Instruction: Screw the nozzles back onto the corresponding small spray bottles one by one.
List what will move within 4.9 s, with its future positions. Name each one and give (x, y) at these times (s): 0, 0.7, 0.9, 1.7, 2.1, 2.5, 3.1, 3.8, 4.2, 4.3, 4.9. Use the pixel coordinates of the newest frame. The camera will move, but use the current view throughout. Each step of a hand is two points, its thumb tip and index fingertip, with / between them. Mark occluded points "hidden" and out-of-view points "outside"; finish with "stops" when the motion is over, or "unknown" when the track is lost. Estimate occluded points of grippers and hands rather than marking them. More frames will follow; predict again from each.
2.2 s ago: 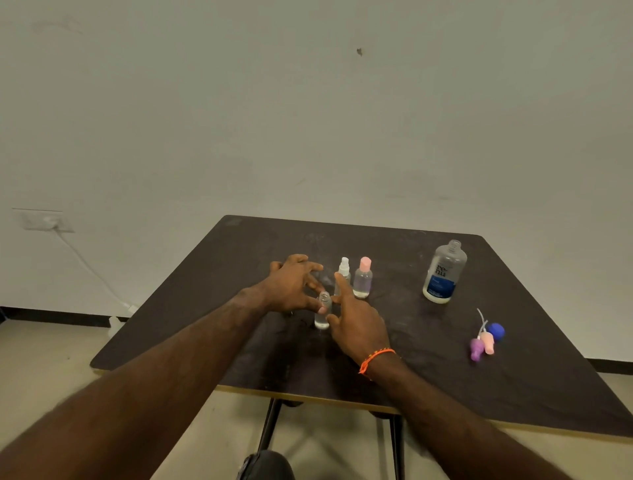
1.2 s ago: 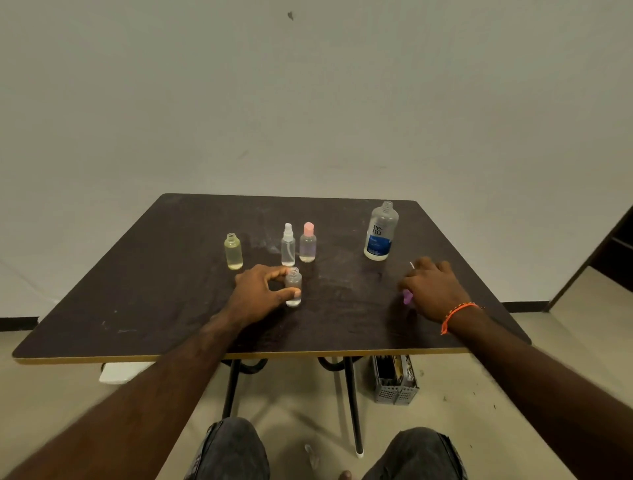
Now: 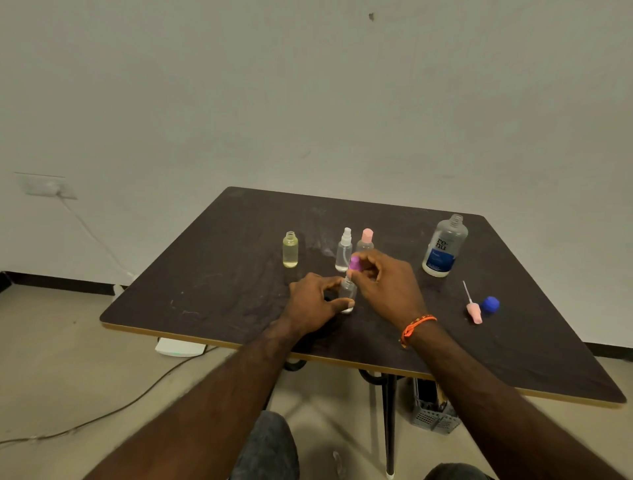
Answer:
small clear spray bottle: (347, 296) (347, 297) (347, 296) (347, 295) (348, 295) (347, 295) (338, 285) (324, 259) stops
purple spray nozzle: (355, 263) (352, 271) (352, 272) (352, 274) (351, 273) (350, 272) (339, 266) (326, 239) stops
left hand: (353, 298)/(352, 284) (350, 300)/(349, 285) (350, 300)/(349, 288) (352, 301)/(347, 287) (353, 302)/(349, 287) (352, 302)/(349, 292) (339, 292)/(333, 292) (319, 273)/(323, 266) (312, 272)/(314, 260) (303, 268)/(306, 267) (288, 255)/(288, 236)
right hand: (350, 273)/(351, 263) (343, 280)/(362, 258) (345, 282)/(355, 254) (353, 276)/(353, 250) (349, 279)/(357, 248) (352, 277)/(351, 257) (350, 293)/(346, 282) (327, 275)/(320, 263) (332, 277)/(328, 257) (333, 279)/(328, 261) (297, 273)/(296, 242)

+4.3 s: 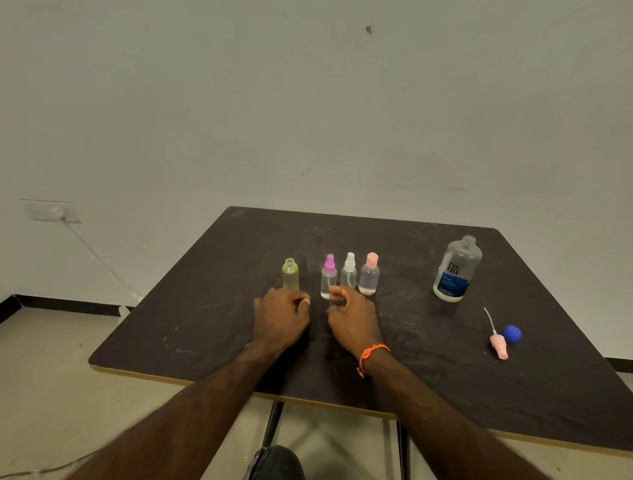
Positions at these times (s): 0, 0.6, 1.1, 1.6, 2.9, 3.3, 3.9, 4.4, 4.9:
small yellowish spray bottle: (290, 275) (290, 278) (320, 315) (387, 339) stops
pink spray nozzle: (500, 345) (500, 345) (500, 345) (500, 345) (431, 293) (419, 298) (394, 318) stops
left hand: (304, 299)/(307, 296) (288, 283)/(288, 261) (321, 325)/(326, 307) (400, 356)/(395, 324) (395, 350)/(390, 321) (396, 350)/(392, 319) (392, 350)/(390, 324) stops
right hand: (336, 311)/(330, 290) (297, 303)/(296, 268) (329, 322)/(330, 305) (403, 345)/(401, 329) (427, 295)/(419, 291) (413, 299)/(408, 293) (390, 326)/(388, 312) (383, 326)/(389, 314) (392, 320)/(389, 309)

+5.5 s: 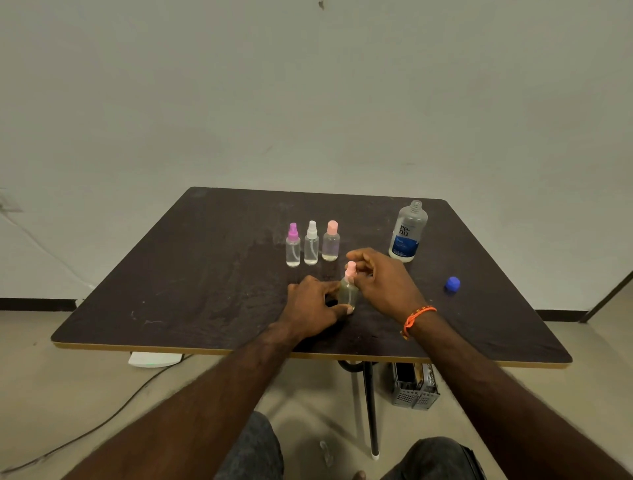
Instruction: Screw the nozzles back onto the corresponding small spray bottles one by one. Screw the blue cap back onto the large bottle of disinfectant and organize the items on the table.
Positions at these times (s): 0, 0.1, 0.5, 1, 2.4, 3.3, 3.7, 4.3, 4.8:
small yellowish spray bottle: (347, 294) (348, 294) (346, 293) (346, 294) (346, 295) (272, 259) (268, 249) stops
pink spray nozzle: (350, 270) (350, 270) (349, 269) (349, 269) (351, 270) (271, 240) (266, 230) stops
left hand: (353, 304)/(349, 289) (356, 300)/(351, 286) (353, 299)/(348, 293) (353, 300)/(346, 292) (352, 301)/(346, 293) (279, 270)/(268, 268) (272, 261)/(265, 263) (281, 280)/(267, 253) (383, 277)/(374, 236)
right hand: (351, 273)/(349, 257) (347, 275)/(352, 262) (344, 273)/(350, 246) (340, 277)/(353, 253) (342, 280)/(351, 268) (285, 276)/(280, 264) (283, 276)/(271, 262) (350, 281)/(339, 279) (428, 270)/(431, 250)

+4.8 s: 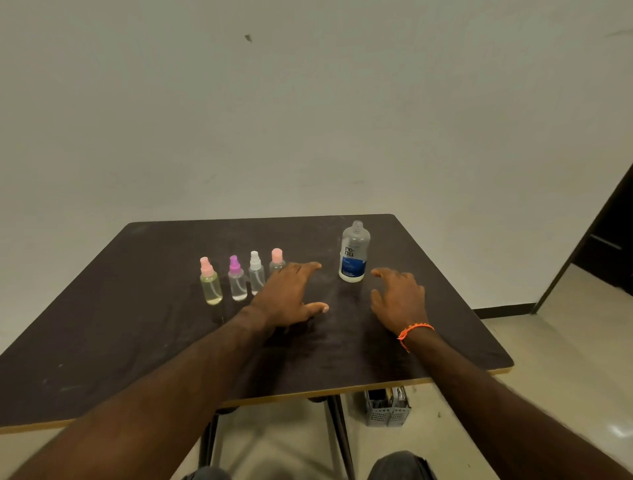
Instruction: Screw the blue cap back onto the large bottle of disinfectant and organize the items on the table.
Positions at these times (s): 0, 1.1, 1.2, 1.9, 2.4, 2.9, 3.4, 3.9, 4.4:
large blue-labeled disinfectant bottle: (354, 253) (327, 287) (324, 295) (325, 305) stops
blue bottle cap: (401, 299) (401, 299) (401, 299) (402, 300) (394, 294) (328, 265) stops
left hand: (330, 302)/(319, 260) (336, 290)/(326, 264) (334, 301)/(323, 270) (337, 306)/(326, 283) (336, 307)/(325, 284) (336, 308)/(323, 290) (336, 309)/(322, 294) (337, 308)/(323, 288) (337, 309)/(324, 289)
right hand: (375, 289)/(376, 268) (336, 294)/(344, 258) (332, 302)/(339, 267) (401, 307)/(407, 292) (384, 297)/(389, 286) (328, 271)/(321, 253) (311, 273)/(333, 266) (319, 271)/(324, 258) (317, 271)/(324, 260)

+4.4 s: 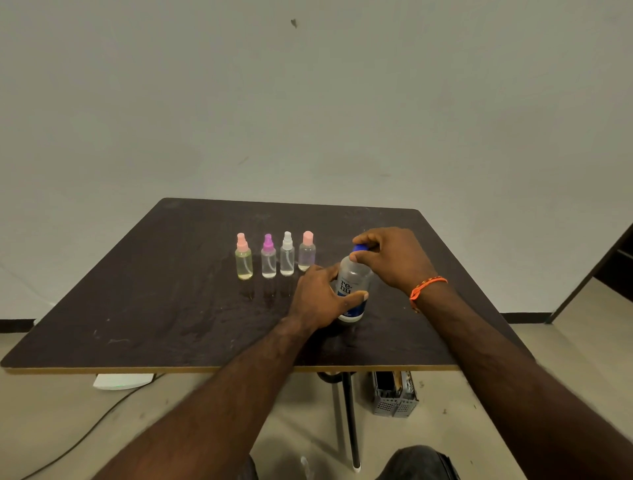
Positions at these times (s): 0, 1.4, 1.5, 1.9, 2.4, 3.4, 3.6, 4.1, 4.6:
large blue-labeled disinfectant bottle: (353, 287) (352, 287) (351, 287) (352, 287) (352, 287) (373, 282) (394, 283) (402, 280) (402, 280)
blue bottle cap: (360, 249) (361, 250) (361, 249) (361, 251) (361, 249) (380, 248) (403, 249) (412, 248) (412, 248)
left hand: (367, 292)/(353, 273) (367, 293)/(351, 277) (366, 293)/(350, 275) (366, 294)/(349, 275) (365, 294)/(349, 275) (381, 299)/(364, 273) (401, 300)/(384, 275) (381, 302)/(358, 261) (267, 299)/(255, 288)
right hand: (351, 253)/(357, 245) (348, 259)/(350, 227) (353, 256)/(353, 230) (356, 258)/(352, 228) (352, 256)/(353, 227) (377, 289)/(385, 267) (398, 290)/(407, 268) (406, 300)/(416, 272) (303, 308)/(309, 273)

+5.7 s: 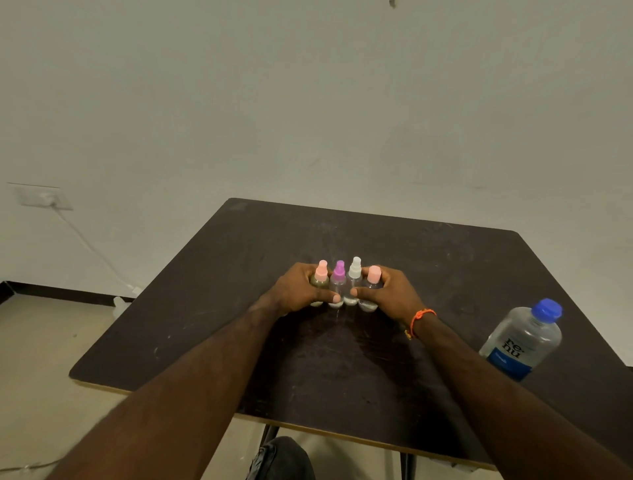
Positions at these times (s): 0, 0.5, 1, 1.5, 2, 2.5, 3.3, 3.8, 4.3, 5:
small clear spray bottle: (337, 290) (313, 267) (306, 224) (306, 215) stops
purple spray nozzle: (339, 268) (313, 245) (306, 204) (306, 197) stops
small yellowish spray bottle: (318, 288) (296, 267) (292, 223) (293, 216) stops
pink spray nozzle: (321, 268) (295, 245) (292, 205) (292, 198) stops
large blue-labeled disinfectant bottle: (519, 344) (519, 344) (519, 344) (519, 344) (519, 344) (519, 344) (519, 344) (519, 344) (518, 347) (512, 270)
blue bottle cap: (547, 311) (547, 311) (547, 311) (547, 311) (547, 311) (547, 311) (547, 311) (547, 311) (547, 309) (534, 231)
small bottle with white nozzle: (353, 281) (329, 261) (319, 218) (318, 208) stops
small bottle with pink cap: (371, 288) (344, 267) (331, 222) (333, 214) stops
left hand: (335, 302)/(335, 288) (313, 272)/(311, 262) (307, 228)/(307, 223) (308, 219)/(309, 211) (307, 221)/(306, 212) (296, 227)/(272, 211) (347, 330)/(321, 274) (455, 385)/(446, 306) (518, 375)/(506, 297) (519, 278)/(510, 237)
right hand: (352, 294)/(355, 274) (325, 269)/(328, 257) (318, 224)/(320, 218) (317, 217)/(323, 205) (323, 220)/(329, 203) (338, 234)/(349, 206) (376, 342)/(375, 299) (489, 401)/(488, 384) (524, 389)/(547, 344) (512, 289)/(529, 262)

